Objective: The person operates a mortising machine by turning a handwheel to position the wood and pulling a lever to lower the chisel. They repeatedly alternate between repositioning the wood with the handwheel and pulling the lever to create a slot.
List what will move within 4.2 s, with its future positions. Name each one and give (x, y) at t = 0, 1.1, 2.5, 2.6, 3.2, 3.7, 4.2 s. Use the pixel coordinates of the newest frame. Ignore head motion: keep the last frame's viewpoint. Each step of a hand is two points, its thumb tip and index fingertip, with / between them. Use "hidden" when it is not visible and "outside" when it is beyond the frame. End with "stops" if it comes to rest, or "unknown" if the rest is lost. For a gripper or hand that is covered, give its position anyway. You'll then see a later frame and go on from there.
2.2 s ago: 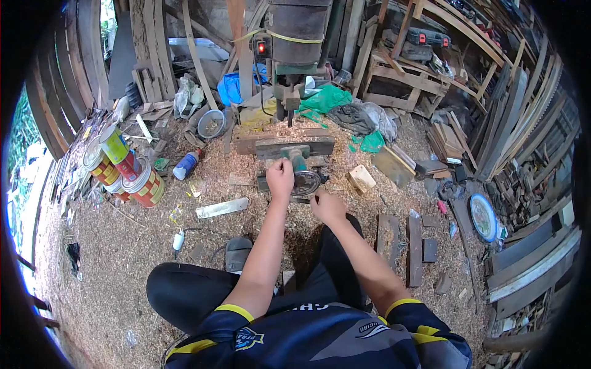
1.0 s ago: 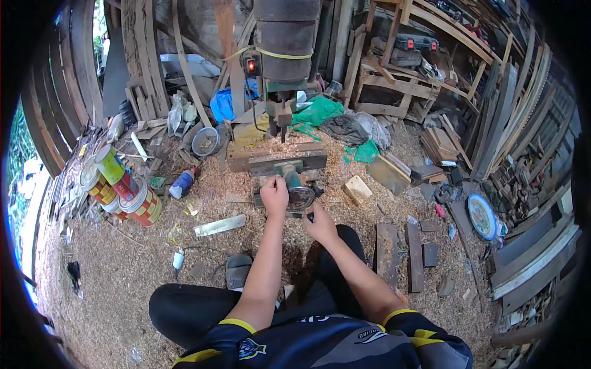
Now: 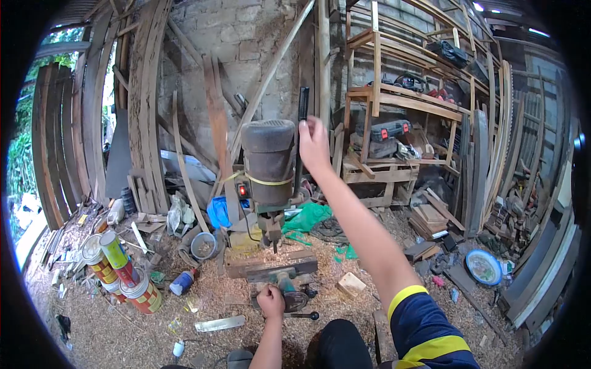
long green feed lever with black grip: (301, 138) (318, 223) (311, 236) (311, 237) (308, 250) (310, 248) (314, 170)
right hand: (302, 124)/(307, 122) (342, 225)/(330, 229) (335, 284)/(334, 285) (333, 286)/(334, 288) (328, 303)/(329, 307) (329, 298)/(332, 304) (338, 160)/(332, 135)

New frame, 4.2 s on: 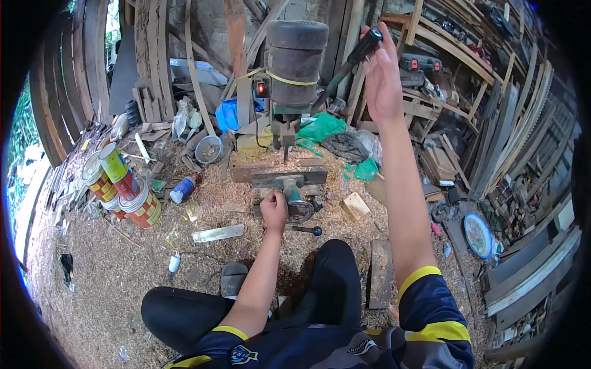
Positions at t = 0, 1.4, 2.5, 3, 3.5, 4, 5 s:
long green feed lever with black grip: (345, 70) (335, 39) (333, 35) (335, 57) (338, 125) (343, 124) (332, 142)
right hand: (386, 53)/(379, 31) (297, 234)/(306, 227) outside outside (370, 148)/(362, 142) (373, 82)/(328, 136) (370, 189)/(350, 200)

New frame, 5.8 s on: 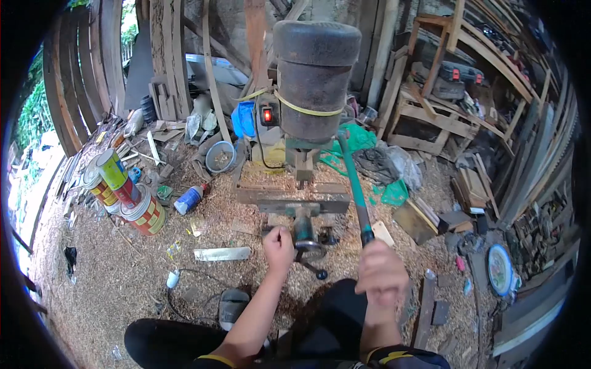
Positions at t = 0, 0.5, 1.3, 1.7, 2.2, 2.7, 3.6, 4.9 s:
long green feed lever with black grip: (356, 189) (380, 129) (360, 46) stops
round metal handwheel: (307, 251) (306, 254) (307, 254) (320, 254) stops
dark wooden beam workpiece: (293, 194) (293, 194) (291, 198) (302, 198) stops
left hand: (284, 228)/(286, 241) (281, 225)/(286, 240) (282, 226)/(286, 239) (296, 224)/(300, 238) stops
right hand: (388, 293)/(359, 288) (497, 185)/(461, 140) (336, 255)/(342, 248) (332, 253)/(347, 244) (346, 248)/(353, 243) (316, 225)/(305, 207) (318, 208)/(315, 187) (331, 269)/(331, 265)

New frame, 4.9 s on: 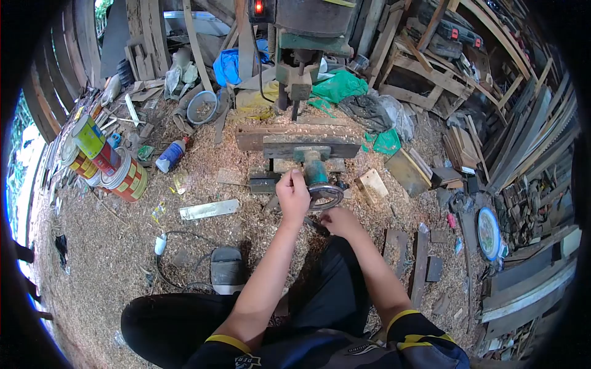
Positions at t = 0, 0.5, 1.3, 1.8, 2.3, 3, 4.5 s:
long green feed lever with black grip: outside outside outside outside outside (413, 67) (363, 137)
left hand: (296, 169)/(300, 185) (298, 169)/(301, 185) (323, 165)/(317, 175) (319, 162)/(315, 177) unknown
right hand: (327, 219)/(326, 214) (319, 227)/(318, 222) (394, 14)/(382, 17) unknown

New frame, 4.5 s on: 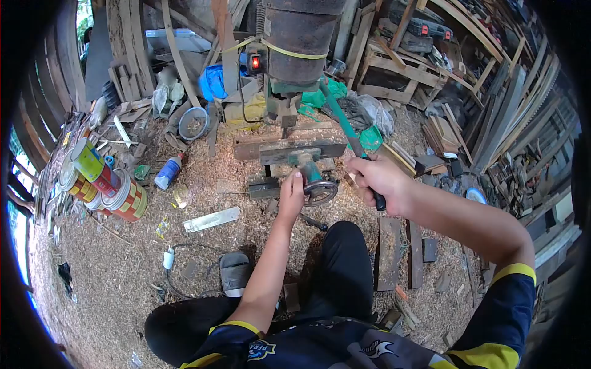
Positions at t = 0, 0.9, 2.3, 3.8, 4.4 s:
long green feed lever with black grip: (349, 137) (340, 145) (330, 142) hidden hidden
right hand: (349, 165)/(353, 171) (356, 160)/(349, 174) (329, 183)/(335, 187) (327, 189)/(328, 185) (297, 216)/(305, 219)

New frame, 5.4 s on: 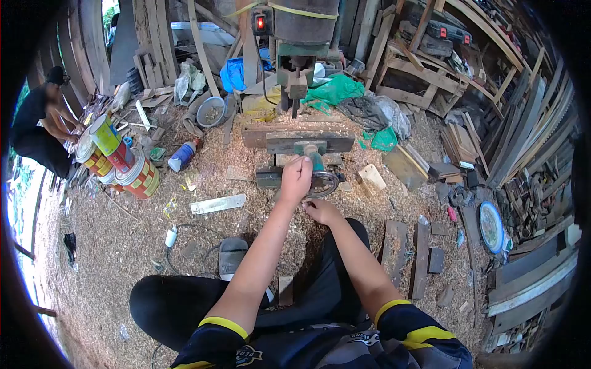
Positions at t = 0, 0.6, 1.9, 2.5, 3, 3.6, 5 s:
long green feed lever with black grip: hidden outside (364, 7) (359, 92) (345, 120) (337, 133) (364, 51)
short metal lever with black ball knob: (310, 208) (320, 215) stops
left hand: (308, 159)/(307, 168) (313, 151)/(315, 156) (314, 151)/(312, 165) (314, 151)/(312, 165) (303, 153)/(307, 161) (297, 155)/(299, 162) (299, 151)/(301, 169)
right hand: (305, 203)/(311, 205) (374, 103)/(372, 103) outside (408, 160)/(381, 165) (351, 162)/(356, 132) (353, 158)/(340, 173) (415, 34)/(377, 32)

